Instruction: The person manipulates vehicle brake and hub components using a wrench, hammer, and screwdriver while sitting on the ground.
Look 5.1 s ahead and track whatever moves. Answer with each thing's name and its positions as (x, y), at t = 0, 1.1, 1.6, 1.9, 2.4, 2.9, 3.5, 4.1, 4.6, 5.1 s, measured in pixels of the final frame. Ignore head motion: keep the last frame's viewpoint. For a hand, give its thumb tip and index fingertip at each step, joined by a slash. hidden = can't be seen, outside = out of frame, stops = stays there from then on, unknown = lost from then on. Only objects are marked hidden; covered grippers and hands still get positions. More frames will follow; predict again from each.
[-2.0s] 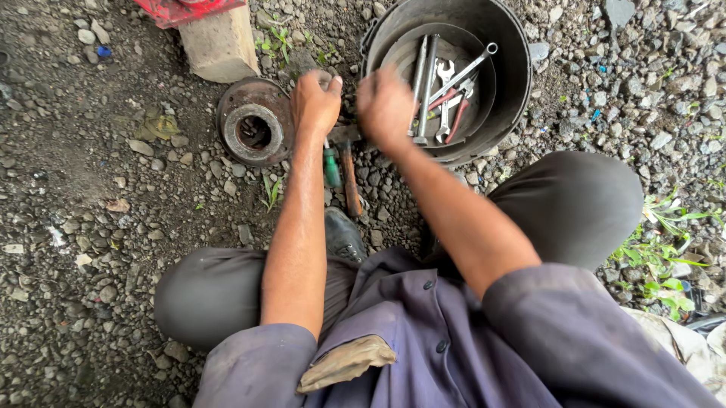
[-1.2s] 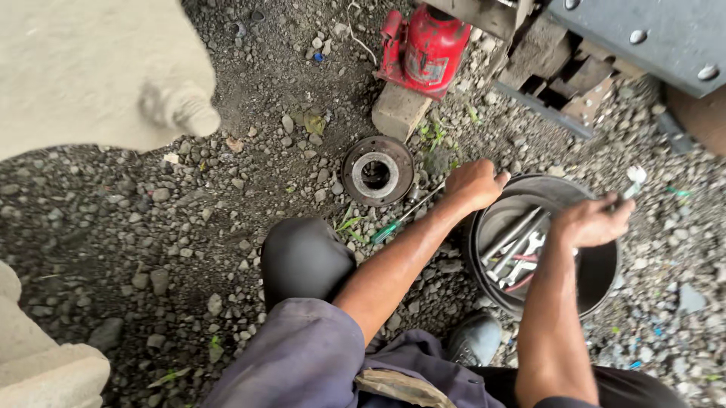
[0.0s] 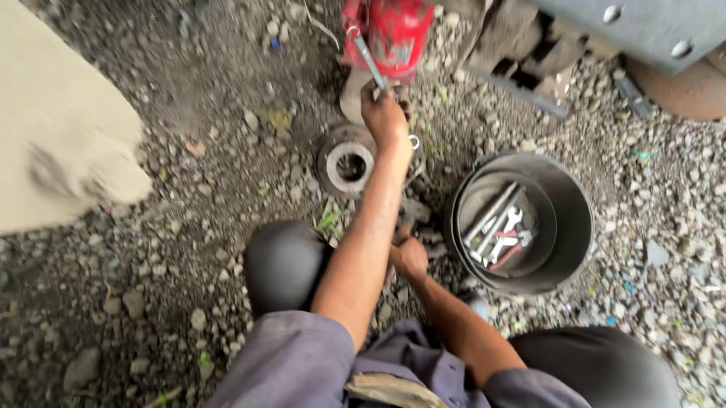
long silver ring wrench: (382, 86) (314, 68) (195, 7) (198, 48) hidden hidden hidden outside outside outside
hammer with wooden handle: (405, 230) (454, 192) (436, 209) (422, 223) (412, 210) (309, 187) (234, 109) (154, 48) (128, 10) outside
left hand: (387, 88)/(384, 80) (329, 75)/(320, 64) (212, 25)/(223, 18) (196, 48)/(196, 36) (240, 66)/(223, 58) (225, 54)/(213, 52) (207, 30)/(201, 35) (205, 24)/(210, 32) (211, 24)/(218, 36) (198, 18)/(219, 41)
right hand: (382, 245)/(401, 248) (453, 192)/(461, 191) (431, 201)/(437, 198) (416, 224)/(418, 228) (417, 207)/(417, 210) (346, 191)/(356, 203) (285, 134)/(298, 132) (203, 73)/(225, 57) (172, 12)/(214, 32) outside/(204, 7)

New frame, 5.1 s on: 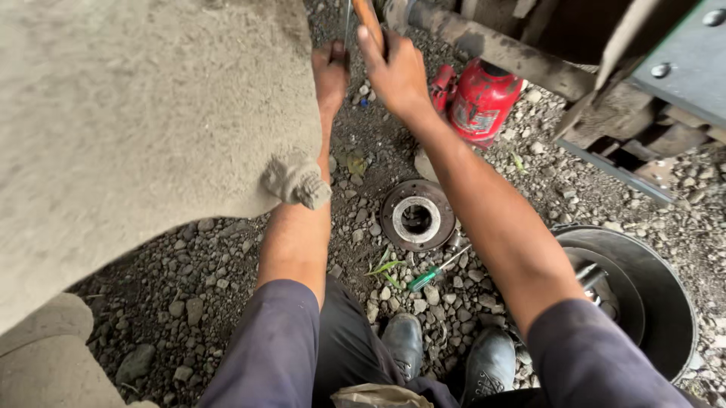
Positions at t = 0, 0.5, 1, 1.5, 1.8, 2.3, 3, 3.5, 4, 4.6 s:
long silver ring wrench: (346, 32) hidden hidden hidden (353, 45) (360, 47) (371, 51) (376, 55) (377, 48) (379, 47)
hammer with wooden handle: (366, 16) (350, 21) (365, 47) (358, 52) (327, 85) (322, 55) (460, 219) (483, 293) (476, 303) (465, 306)
left hand: (339, 49)/(348, 70) (352, 52)/(358, 66) (361, 55)/(360, 64) (359, 58)/(362, 66) (329, 59)/(337, 62) (324, 50)/(341, 43) (368, 51)/(379, 70) (371, 52)/(388, 72) (372, 45)/(388, 75) (371, 43)/(390, 72)
right hand: (350, 22)/(365, 39) (335, 27)/(353, 55) (335, 25)/(348, 35) (343, 37)/(361, 57) (326, 92)/(333, 66) (320, 70)/(336, 62) (460, 219)/(466, 239) (480, 295)/(490, 321) (474, 308)/(480, 329) (463, 316)/(474, 330)

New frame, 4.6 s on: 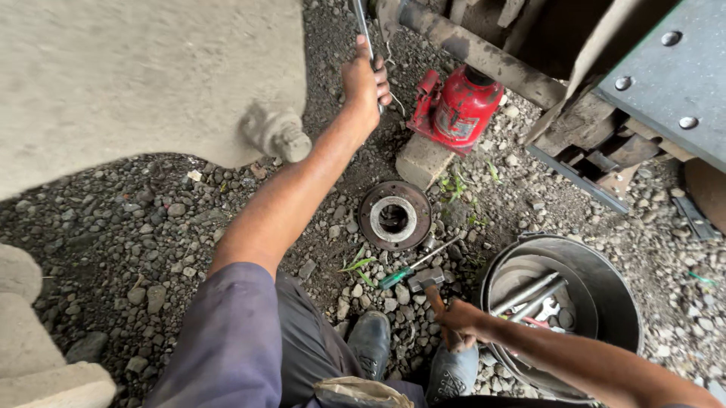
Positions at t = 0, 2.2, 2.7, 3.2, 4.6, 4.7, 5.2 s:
long silver ring wrench: (366, 43) hidden (375, 74) (345, 63) (378, 55) (376, 55) (393, 31)
hammer with wooden handle: (437, 304) (475, 310) stops

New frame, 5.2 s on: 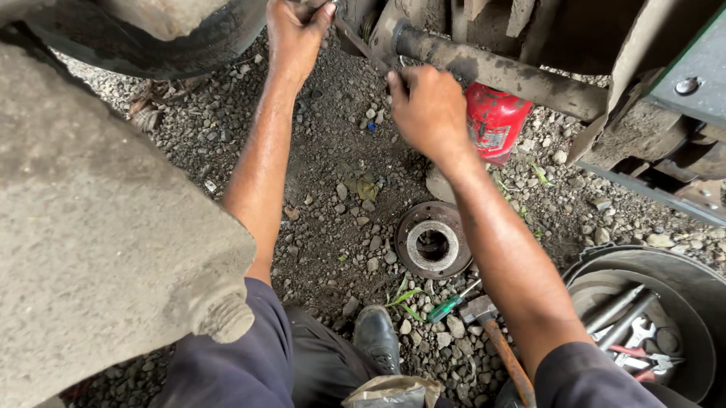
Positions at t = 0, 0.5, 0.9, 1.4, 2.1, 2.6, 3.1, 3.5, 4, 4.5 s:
long silver ring wrench: (369, 54) (384, 45) (396, 65) (372, 87) (339, 79) (362, 29) outside outside (377, 73) (354, 92)
left hand: (330, 9)/(329, 7) (326, 32)/(316, 22) (308, 32)/(295, 18) (301, 22)/(291, 12) (302, 19)/(298, 12) (304, 11)/(299, 4) (308, 19)/outside (329, 6)/outside (331, 18)/(333, 32) (334, 24)/(319, 34)
right hand: (392, 76)/(399, 90) (406, 46)/(403, 35) (407, 57)/(427, 65) (389, 109)/(393, 109) (362, 116)/(359, 120) (412, 25)/(402, 29) outside outside (410, 102)/(407, 94) (358, 138)/(352, 129)

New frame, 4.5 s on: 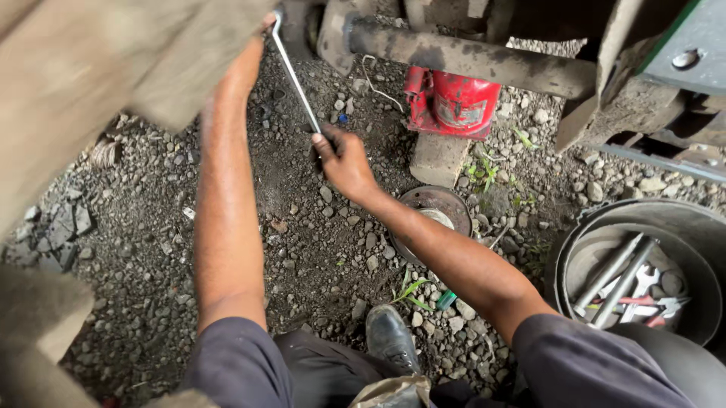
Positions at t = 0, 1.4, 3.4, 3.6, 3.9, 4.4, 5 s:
long silver ring wrench: (298, 88) (276, 61) hidden (295, 9) (267, 67) (247, 77) (309, 35)
left hand: (257, 17)/(245, 31) (212, 18)/(199, 4) (227, 13)/(220, 5) (218, 6)/outside (207, 12)/(195, 1) (213, 28)/(207, 15) (251, 7)/outside
right hand: (313, 139)/(306, 130) (329, 90)/(325, 82) outside unknown

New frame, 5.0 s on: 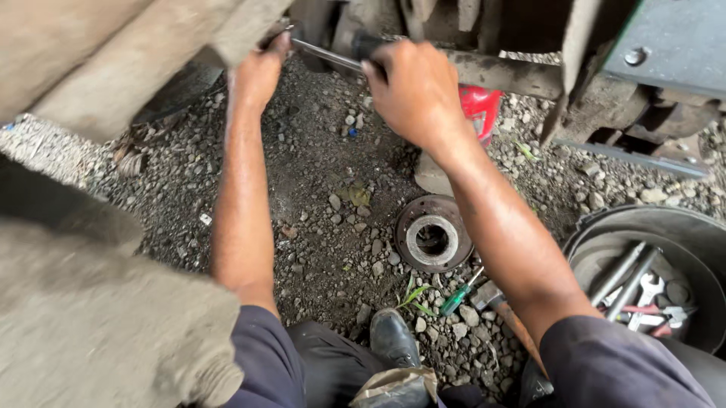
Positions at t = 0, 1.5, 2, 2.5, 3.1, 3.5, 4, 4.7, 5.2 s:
long silver ring wrench: (338, 59) (261, 105) (252, 85) (242, 64) (254, 81) (251, 70) (253, 73) (231, 89) (244, 108)
left hand: (285, 36)/(283, 29) (220, 52)/(201, 34) (219, 56)/(213, 41) (214, 45)/(211, 43) (207, 38)/(200, 33) (211, 32)/(201, 26) (214, 34)/(206, 26) (199, 54)/(186, 40) (223, 66)/(211, 46)
right hand: (363, 65)/(372, 65) (287, 146)/(287, 141) (275, 69)/(278, 60) (290, 96)/(290, 103) (294, 124)/(290, 125) (291, 110)/(292, 120) (301, 130)/(296, 130) (262, 132)/(261, 127) (263, 147)/(259, 141)

